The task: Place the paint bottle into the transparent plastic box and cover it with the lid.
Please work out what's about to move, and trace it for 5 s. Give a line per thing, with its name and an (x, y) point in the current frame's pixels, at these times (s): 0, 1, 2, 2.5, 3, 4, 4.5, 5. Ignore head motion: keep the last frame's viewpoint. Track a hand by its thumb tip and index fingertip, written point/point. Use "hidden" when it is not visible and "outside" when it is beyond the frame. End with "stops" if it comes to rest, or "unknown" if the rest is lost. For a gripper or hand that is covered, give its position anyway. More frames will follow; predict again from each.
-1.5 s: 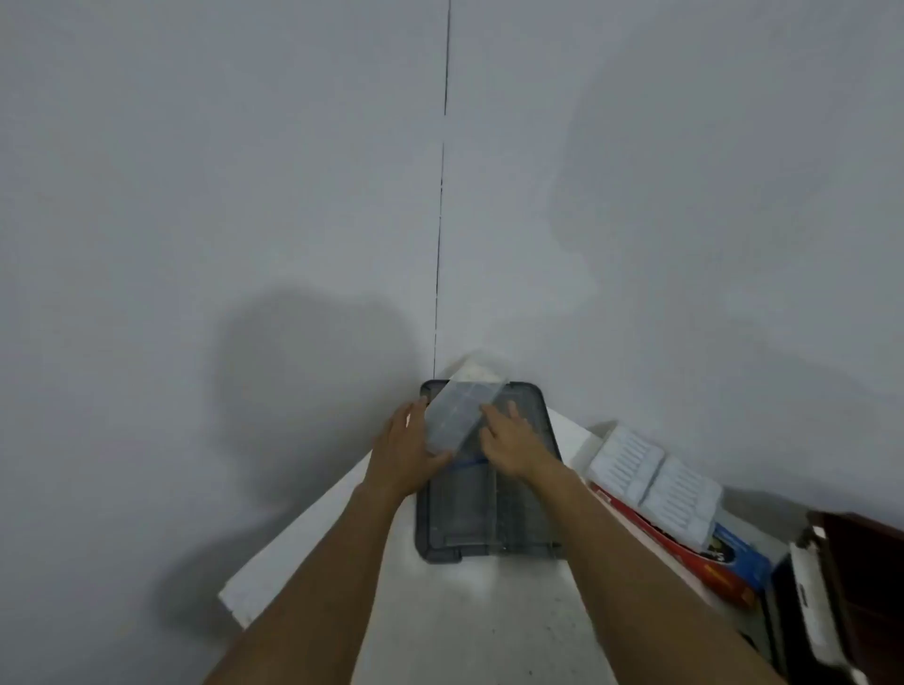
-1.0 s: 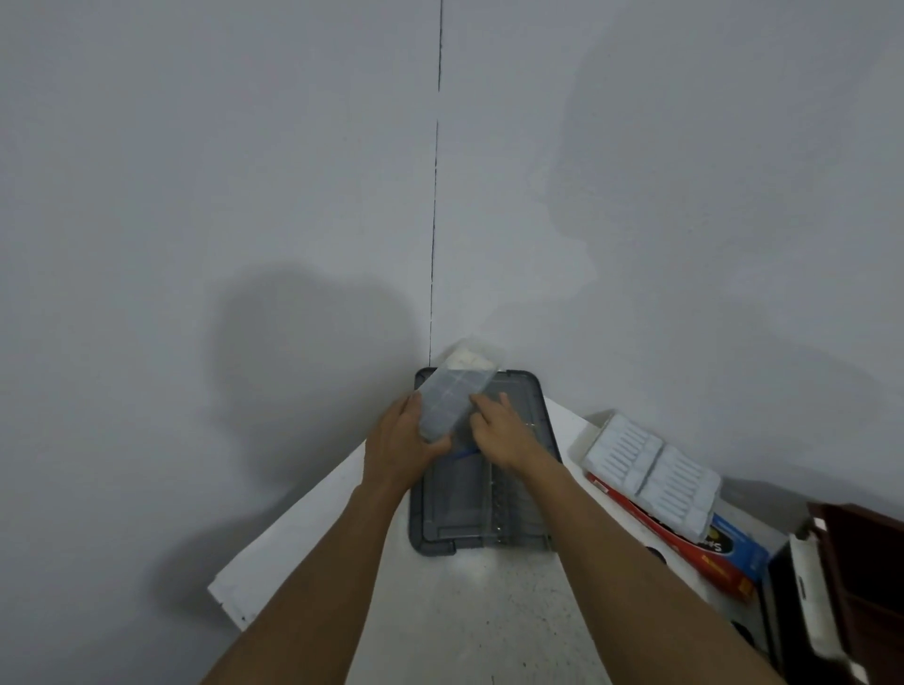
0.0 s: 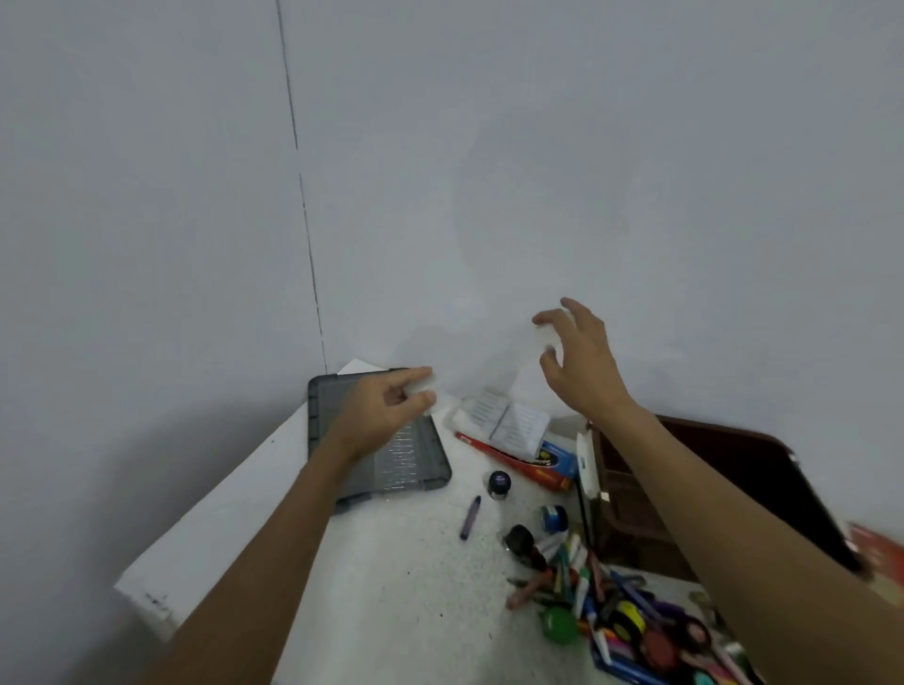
transparent plastic compartment box: (487, 360) (841, 666) outside outside outside outside stops
left hand: (437, 399)/(431, 375) (665, 533)/(673, 549) outside outside outside outside/(606, 672) outside/(627, 681) outside/(627, 684)
right hand: (550, 349)/(536, 319) outside outside outside outside outside outside (772, 642)/(776, 615)

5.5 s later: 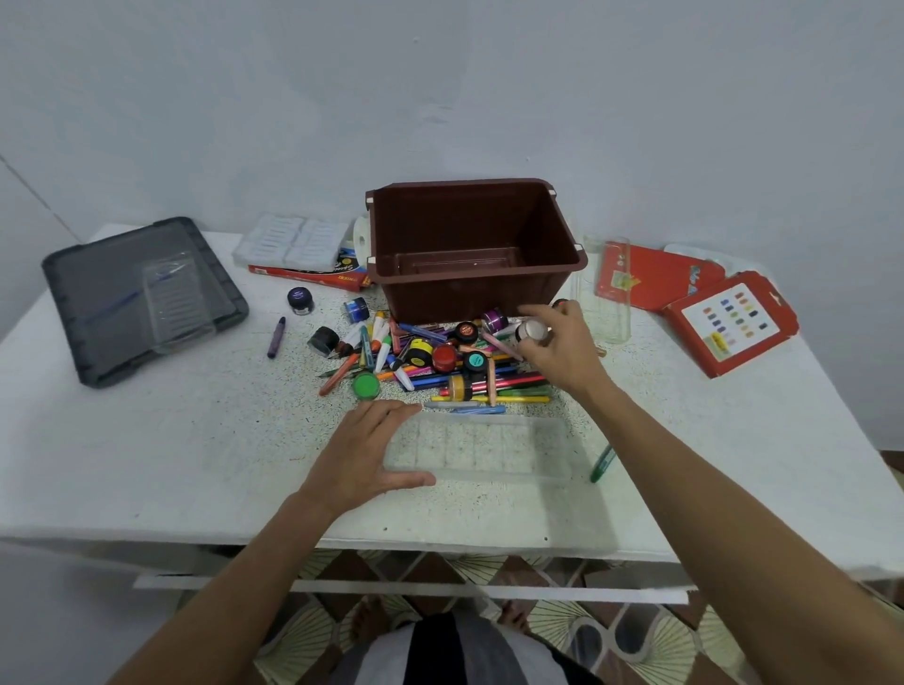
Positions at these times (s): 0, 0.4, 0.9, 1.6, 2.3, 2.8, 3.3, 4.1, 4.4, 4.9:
white paint bottle: (534, 332) (559, 398) (553, 433) stops
orange paint bottle: (563, 311) (563, 311) (563, 311) (563, 311) (563, 308) (571, 312) (551, 448) (550, 460) stops
right hand: (522, 340)/(520, 310) (553, 413)/(541, 375) (547, 453)/(554, 437) (577, 351)/(575, 337) (569, 319)/(562, 316) (568, 319)/(574, 315) (553, 464)/(557, 451) (556, 437)/(562, 432) (532, 355)/(534, 350) (484, 321)/(506, 317)

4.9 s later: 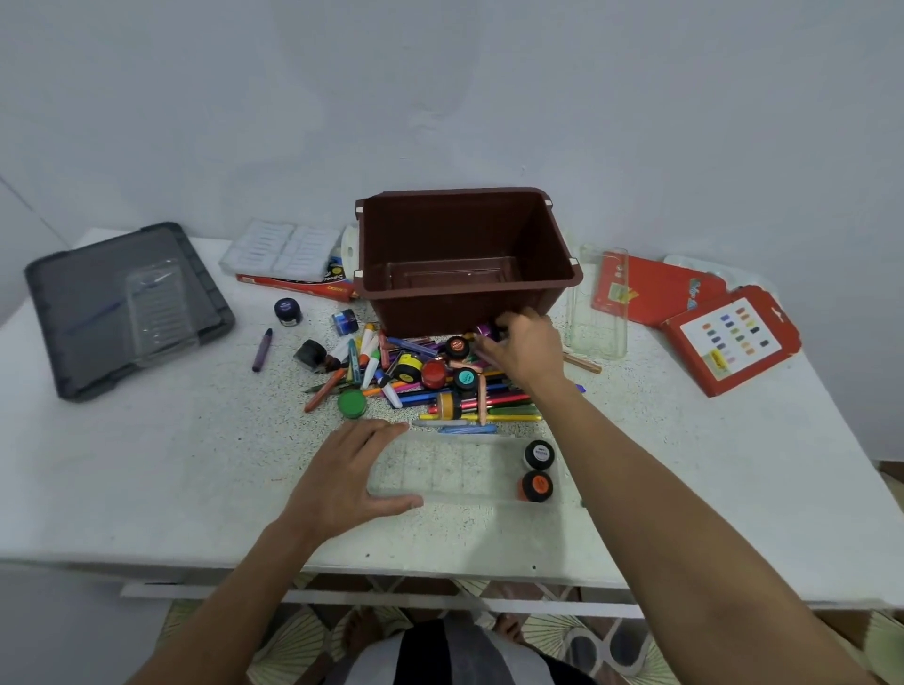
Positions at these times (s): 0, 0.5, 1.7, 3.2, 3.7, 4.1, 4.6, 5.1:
purple paint bottle: (489, 332) (509, 382) (510, 451) stops
teal paint bottle: (465, 379) (465, 379) (465, 379) (512, 482) stops
brown paint bottle: (456, 347) (456, 347) (456, 347) (456, 347) (456, 347) (454, 346) (471, 353) (478, 450)
right hand: (475, 335)/(499, 330) (502, 398)/(512, 379) (485, 395)/(478, 369) (509, 504)/(512, 467) (481, 384)/(478, 367) (458, 354)/(461, 336) (469, 367)/(478, 359) (479, 466)/(484, 451)

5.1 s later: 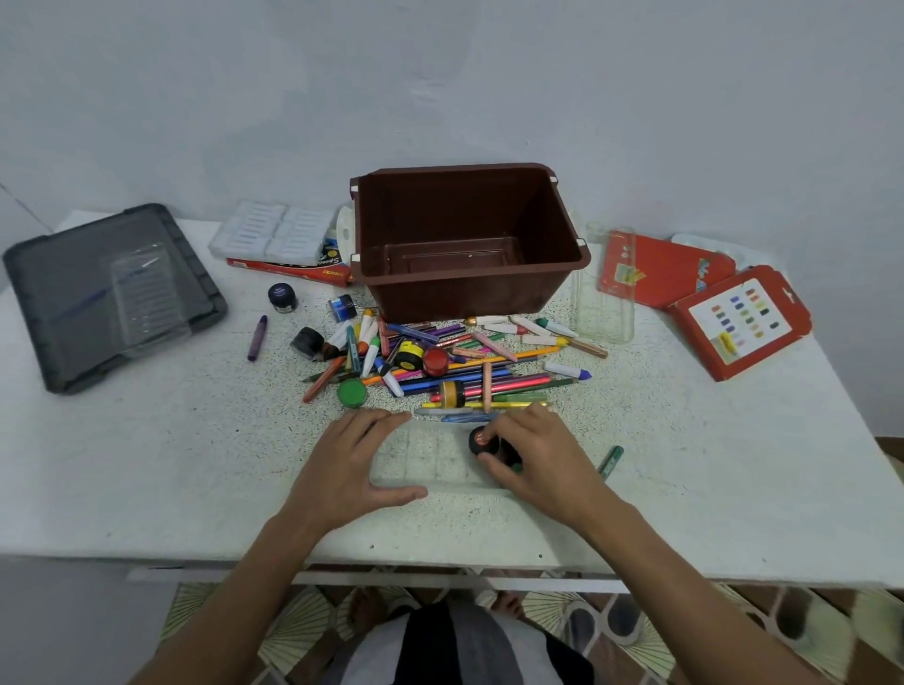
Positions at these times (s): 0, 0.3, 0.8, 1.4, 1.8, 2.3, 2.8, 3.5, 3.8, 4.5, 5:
ochre yellow paint bottle: (452, 394) (452, 394) (452, 394) (457, 400) (460, 404) (476, 465) (486, 471) stops
red paint bottle: (435, 362) (435, 362) (435, 362) (435, 362) (435, 362) (435, 362) (435, 362) (445, 379) (449, 387) (457, 443) (455, 439)
left hand: (424, 488)/(405, 413) (423, 489)/(406, 415) (423, 476)/(404, 411) (453, 407)/(467, 385) (465, 417)/(468, 386) (475, 485)/(480, 435) (484, 481)/(486, 445) (433, 374)/(453, 356) (449, 402)/(460, 354) (454, 465)/(454, 423) (413, 376)/(420, 343)
right hand: (483, 457)/(489, 441) (487, 454)/(494, 437) (506, 488)/(517, 431) stops

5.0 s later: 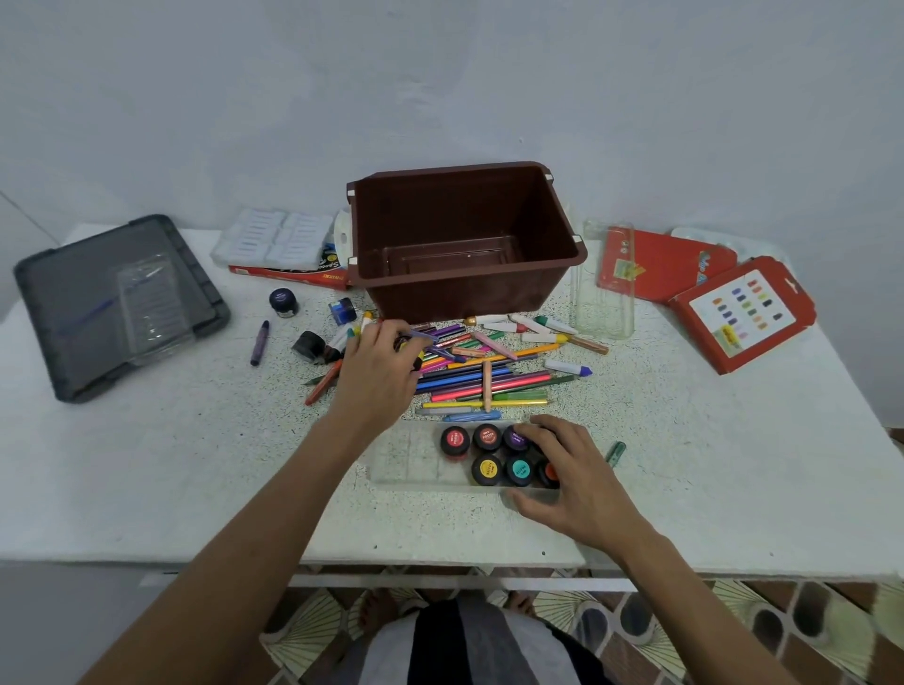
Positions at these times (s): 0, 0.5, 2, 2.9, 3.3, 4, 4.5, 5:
lemon yellow paint bottle: (408, 352) (408, 355) (454, 469) stops
green paint bottle: hidden hidden hidden (413, 418) (426, 438) stops
black paint bottle: (309, 346) (309, 346) (309, 346) (309, 346) (309, 346) (309, 346) (308, 341) (388, 429)
left hand: (413, 376)/(419, 343) (412, 370)/(412, 346) (403, 416)/(395, 394) (422, 437)/(424, 396) (429, 459)/(429, 428) (352, 366)/(347, 348) (321, 353)/(309, 335) (394, 450)/(385, 427)
right hand: (507, 491)/(517, 426) (507, 491)/(516, 427) (508, 492)/(517, 427) (506, 493)/(516, 427) (507, 491)/(517, 428) (485, 494)/(491, 422) (477, 490)/(483, 424) (478, 489)/(484, 424)

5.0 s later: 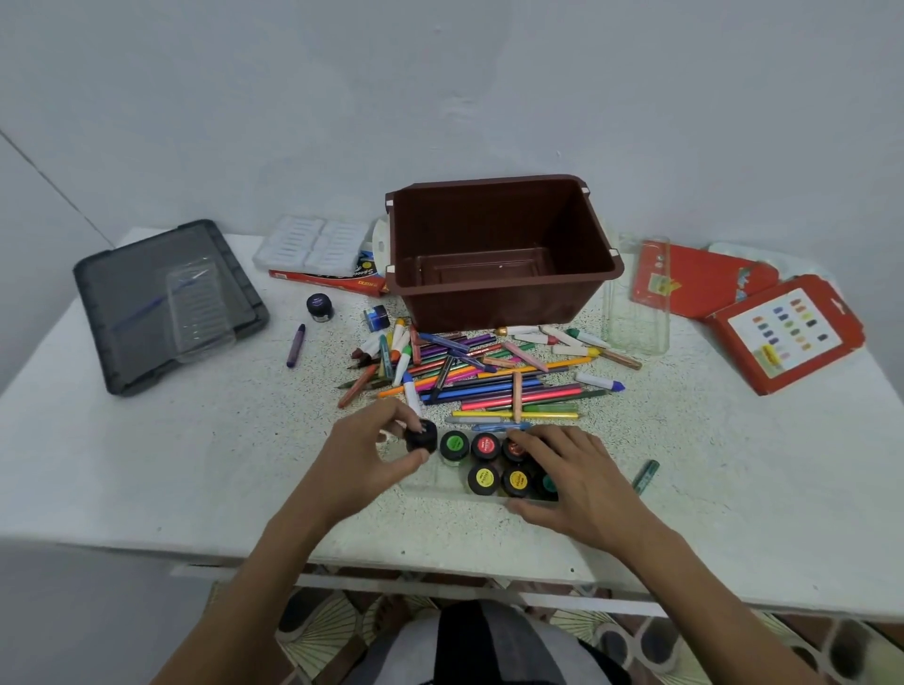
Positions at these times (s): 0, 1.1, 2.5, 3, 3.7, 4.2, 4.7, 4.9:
black paint bottle: (421, 436) (449, 477) stops
blue paint bottle: (377, 318) (377, 318) (415, 400) (426, 440) stops
dark navy paint bottle: (319, 306) (319, 306) (319, 306) (319, 306) (319, 306) (324, 305) (332, 311) (354, 341)
left hand: (426, 457)/(418, 434) (416, 421)/(415, 415) (419, 418)/(411, 397) (425, 461)/(422, 443) (377, 385)/(377, 378) (326, 312)/(327, 288) (326, 319)/(335, 302) (362, 351)/(360, 324)

